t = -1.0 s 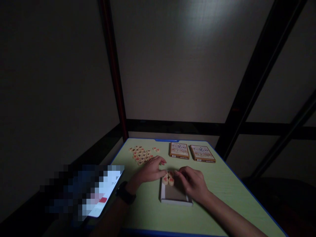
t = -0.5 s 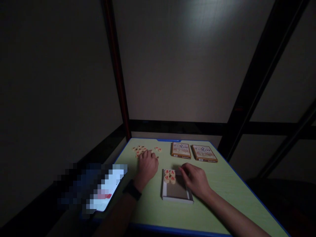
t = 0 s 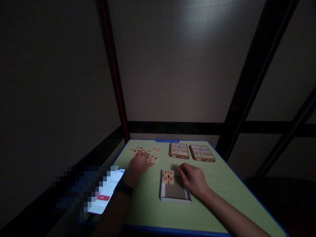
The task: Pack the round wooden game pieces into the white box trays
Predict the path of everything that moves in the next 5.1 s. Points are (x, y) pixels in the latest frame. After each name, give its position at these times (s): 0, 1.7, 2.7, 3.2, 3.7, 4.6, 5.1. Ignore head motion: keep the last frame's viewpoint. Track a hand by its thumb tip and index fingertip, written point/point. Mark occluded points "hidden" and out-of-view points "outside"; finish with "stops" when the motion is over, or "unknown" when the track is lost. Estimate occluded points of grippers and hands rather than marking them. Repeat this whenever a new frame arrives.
left hand: (151, 163)/(147, 156) (149, 159)/(147, 153) (142, 158)/(145, 158) (154, 158)/(155, 160) (163, 167)/(163, 170) (165, 169)/(164, 176) (158, 162)/(158, 170)
right hand: (180, 169)/(180, 172) (155, 151)/(154, 149) (159, 156)/(155, 159) (158, 151)/(154, 154) (146, 151)/(142, 152) (137, 162)/(136, 163) (153, 153)/(151, 152)

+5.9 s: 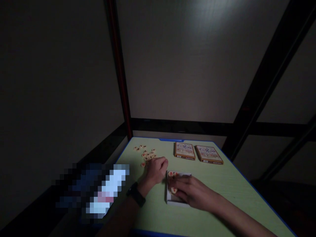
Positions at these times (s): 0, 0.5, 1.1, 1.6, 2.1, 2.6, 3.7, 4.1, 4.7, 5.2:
left hand: (166, 160)/(164, 170) (168, 162)/(170, 167) (170, 162)/(170, 172) (169, 161)/(169, 171) (142, 156)/(141, 157) (142, 165)/(144, 163) (144, 167)/(148, 164) (141, 156)/(144, 156) (147, 158)/(152, 155) (160, 162)/(164, 162)
right hand: (174, 193)/(169, 192) (175, 195)/(169, 194) (174, 193)/(167, 192) (173, 194)/(171, 194) (177, 178)/(177, 182) (180, 169)/(180, 172) (179, 169)/(180, 172) (179, 166)/(178, 169) (168, 160)/(162, 159) (177, 160)/(174, 162)

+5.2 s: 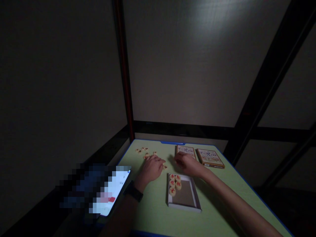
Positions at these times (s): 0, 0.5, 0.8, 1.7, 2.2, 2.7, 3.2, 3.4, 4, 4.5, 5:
right hand: (178, 163)/(176, 165) (187, 198)/(178, 195) (185, 200)/(179, 194) (185, 198)/(180, 191) (189, 198)/(181, 192) (185, 197)/(181, 191) (175, 197)/(171, 186) (176, 194)/(172, 187) (185, 196)/(180, 191) (184, 197)/(181, 193) (182, 184)/(184, 183)

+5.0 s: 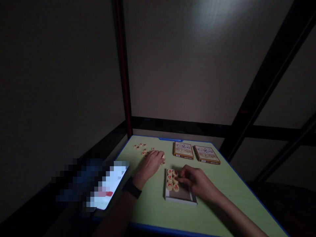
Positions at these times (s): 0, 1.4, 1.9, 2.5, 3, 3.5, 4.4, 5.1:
left hand: (163, 159)/(164, 159) (148, 147)/(148, 152) (143, 149)/(142, 151) (144, 149)/(142, 150) (142, 152)/(144, 151) (143, 156)/(146, 153) (143, 155)/(145, 154) (146, 157)/(147, 154)
right hand: (179, 179)/(181, 178) (180, 190)/(178, 189) (177, 191)/(174, 182) (171, 190)/(170, 182) (172, 186)/(173, 182) (172, 161)/(168, 161) (162, 159)/(156, 160) (169, 175)/(171, 176)

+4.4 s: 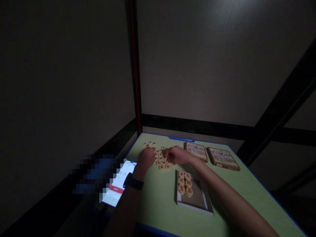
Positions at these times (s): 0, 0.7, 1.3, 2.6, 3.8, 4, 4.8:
round wooden piece with red character: (164, 155) hidden hidden (187, 192) stops
left hand: (153, 154)/(154, 152) (156, 156)/(157, 153) (156, 155)/(157, 153) (155, 157)/(157, 153) (158, 153)/(160, 150) (161, 151)/(164, 148) (165, 153)/(166, 147)
right hand: (172, 159)/(166, 159) (180, 177)/(183, 179) (183, 193)/(183, 190) (193, 196)/(188, 184) (188, 178)/(191, 174) (186, 172)/(184, 170) (169, 168)/(167, 167)

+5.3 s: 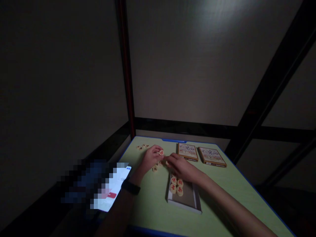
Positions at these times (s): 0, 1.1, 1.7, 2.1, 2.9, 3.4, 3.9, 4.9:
round wooden piece with red character: (161, 152) (175, 159) (178, 161) (178, 161) (177, 170) (178, 172) (180, 191) (182, 196)
round wooden piece with red character: (167, 163) hidden (179, 164) (178, 165) (177, 173) (177, 175) (179, 195) (181, 198)
left hand: (164, 157)/(162, 151) (180, 170)/(176, 161) (178, 167)/(176, 157) (178, 167)/(175, 158) (177, 173)/(174, 163) (177, 175)/(174, 164) (166, 175)/(165, 173) (172, 198)/(171, 192)
right hand: (169, 165)/(164, 163) (178, 169)/(172, 162) (179, 162)/(177, 159) (178, 164)/(177, 158) (176, 173)/(174, 168) (175, 178)/(172, 171) (179, 197)/(176, 200) (184, 199)/(176, 199)

